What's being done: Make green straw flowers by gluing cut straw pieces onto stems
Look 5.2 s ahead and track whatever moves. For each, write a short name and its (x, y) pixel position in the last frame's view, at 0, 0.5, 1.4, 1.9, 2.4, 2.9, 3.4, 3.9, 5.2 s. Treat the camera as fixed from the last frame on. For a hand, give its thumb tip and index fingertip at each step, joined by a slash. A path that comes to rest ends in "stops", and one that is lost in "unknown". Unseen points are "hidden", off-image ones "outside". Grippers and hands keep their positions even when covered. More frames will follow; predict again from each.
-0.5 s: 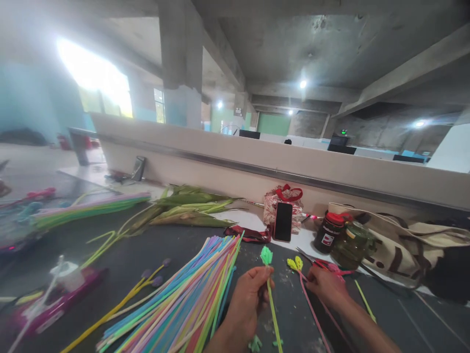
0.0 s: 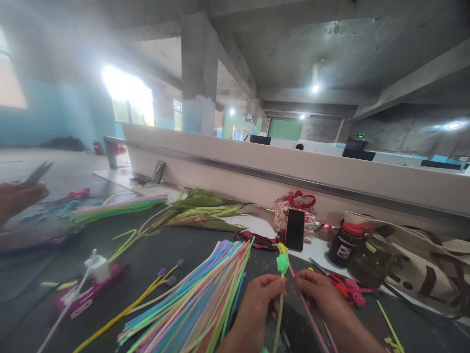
green straw flower on green stem: (281, 299) (278, 299) (281, 291) (280, 293) (281, 292) (279, 294) (278, 291) (279, 289) (271, 302)
yellow straw flower on pink stem: (303, 299) (282, 294) (277, 276) (276, 276) (276, 278) (277, 282) (282, 284) (282, 287) (300, 290)
left hand: (284, 279)/(284, 289) (287, 283)/(281, 286) (282, 279)/(283, 284) (283, 279)/(284, 286) (284, 280)/(287, 285) (282, 277)/(284, 285) (280, 273)/(281, 286) (276, 270)/(278, 283) (280, 277)/(272, 270)
right hand: (292, 279)/(297, 290) (279, 279)/(282, 289) (283, 284)/(282, 292) (287, 284)/(287, 295) (285, 285)/(289, 297) (284, 291)/(289, 301) (286, 287)/(289, 298) (277, 284)/(281, 299) (284, 286)/(282, 288)

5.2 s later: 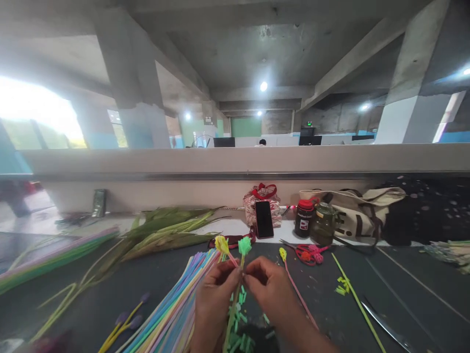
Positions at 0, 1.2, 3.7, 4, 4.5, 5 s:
green straw flower on green stem: (236, 294) (252, 287) (291, 276) (311, 273) (313, 280) (306, 284)
yellow straw flower on pink stem: (244, 275) (260, 296) (305, 267) (307, 257) (319, 263) (309, 261)
left hand: (242, 268)/(237, 265) (254, 274)/(253, 266) (280, 293)/(277, 294) stops
right hand: (246, 275)/(245, 278) (255, 273)/(255, 279) (285, 244)/(286, 248) (293, 248)/(295, 253) (296, 250)/(299, 253) (290, 262)/(292, 262)

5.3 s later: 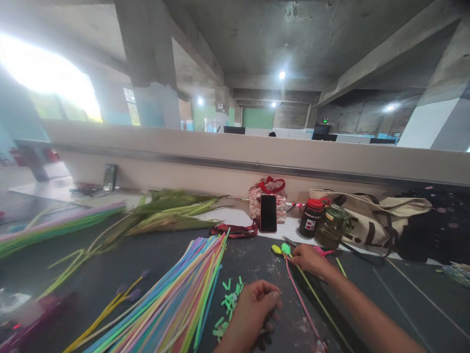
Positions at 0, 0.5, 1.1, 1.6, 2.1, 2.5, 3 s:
green straw flower on green stem: (311, 289) (320, 294) stops
yellow straw flower on pink stem: (312, 265) (326, 280) stops
left hand: (280, 293)/(278, 294) (279, 295)/(278, 297) (280, 290)/(277, 291) (278, 288)/(273, 289) (270, 277)/(265, 278) (253, 286)/(250, 287) (245, 332)/(244, 338)
right hand: (292, 261)/(295, 263) (300, 257)/(305, 262) outside/(296, 350) outside outside (308, 338)/(291, 323) (313, 320)/(329, 351)

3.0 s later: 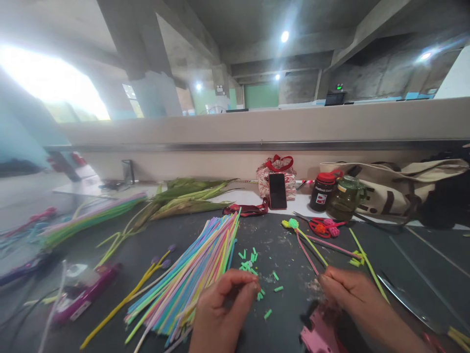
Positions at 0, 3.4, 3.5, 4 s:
plain light green straw: hidden (238, 271) (256, 271) (265, 286)
left hand: (256, 286)/(255, 291) (245, 261)/(240, 272) (262, 271)/(255, 281) (275, 267)/(273, 270)
right hand: (321, 279)/(336, 302) (303, 264)/(295, 268) (297, 250)/(290, 248) (272, 250)/(272, 253)

